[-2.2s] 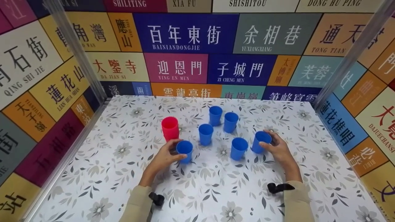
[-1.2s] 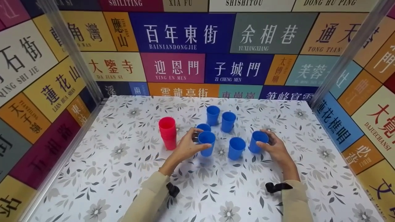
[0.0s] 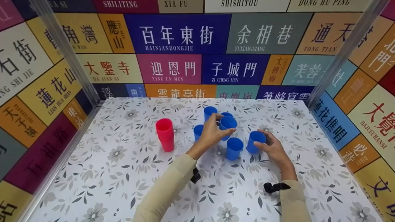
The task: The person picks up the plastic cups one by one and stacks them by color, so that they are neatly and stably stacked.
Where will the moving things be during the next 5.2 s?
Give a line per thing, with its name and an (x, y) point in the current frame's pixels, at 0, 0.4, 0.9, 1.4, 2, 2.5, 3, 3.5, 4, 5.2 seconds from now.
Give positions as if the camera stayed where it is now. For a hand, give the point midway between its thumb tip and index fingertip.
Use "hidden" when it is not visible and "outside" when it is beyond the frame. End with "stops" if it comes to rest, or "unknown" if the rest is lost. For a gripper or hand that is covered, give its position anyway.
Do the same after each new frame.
blue plastic cup: (228, 127) (240, 122) (253, 122) (261, 128) (258, 137) stops
blue plastic cup: (234, 149) (234, 149) (234, 149) (234, 149) (234, 149) (234, 149) (234, 149) (234, 149) (235, 148) (238, 136)
left hand: (233, 119) (245, 115) (259, 115) (267, 119) (258, 119) (249, 124) (244, 133) (241, 140) (241, 141) (245, 128)

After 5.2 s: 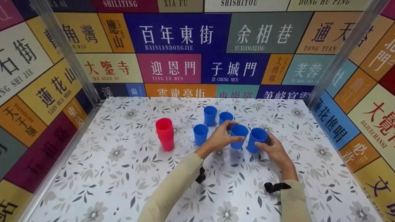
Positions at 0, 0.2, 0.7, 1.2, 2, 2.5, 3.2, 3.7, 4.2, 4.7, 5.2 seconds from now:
blue plastic cup: (238, 136) (241, 131) (248, 121) (260, 118) (259, 134) stops
left hand: (245, 127) (248, 123) (256, 113) (268, 110) (262, 116) (243, 112) (216, 116) (205, 119) (204, 122) (204, 125) (206, 127)

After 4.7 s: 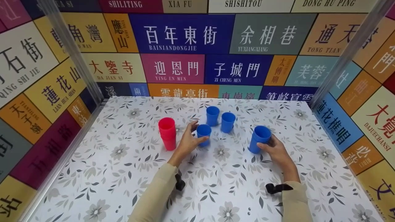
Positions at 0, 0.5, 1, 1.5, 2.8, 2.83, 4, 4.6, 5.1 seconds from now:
blue plastic cup: (204, 134) (204, 134) (206, 133) (216, 126) (260, 118) (261, 118) (263, 132) stops
left hand: (207, 125) (208, 128) (211, 126) (221, 120) (266, 112) (267, 112) (268, 114) (247, 109) (233, 111)

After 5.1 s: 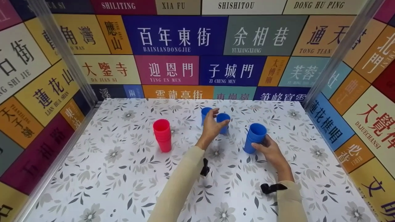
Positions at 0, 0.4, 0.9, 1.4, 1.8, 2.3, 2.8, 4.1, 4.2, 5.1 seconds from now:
blue plastic cup: (223, 122) (223, 122) (223, 122) (223, 122) (225, 122) (226, 122) (231, 118) (256, 114) (258, 114) (258, 129)
left hand: (228, 112) (226, 116) (226, 117) (224, 116) (228, 117) (230, 116) (235, 111) (260, 106) (261, 106) (256, 109)

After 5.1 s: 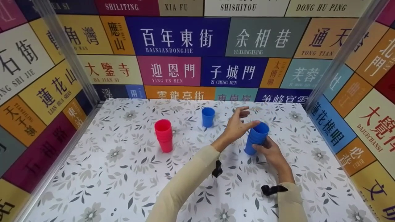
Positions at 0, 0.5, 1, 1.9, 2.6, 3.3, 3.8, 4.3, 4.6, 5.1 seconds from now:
blue plastic cup: (208, 117) (208, 117) (208, 117) (208, 116) (210, 117) (214, 121) (220, 120) (230, 115) (239, 114) (256, 113)
left hand: (257, 111) (233, 103) (216, 102) (212, 110) (214, 110) (220, 113) (227, 112) (238, 106) (246, 104) (264, 104)

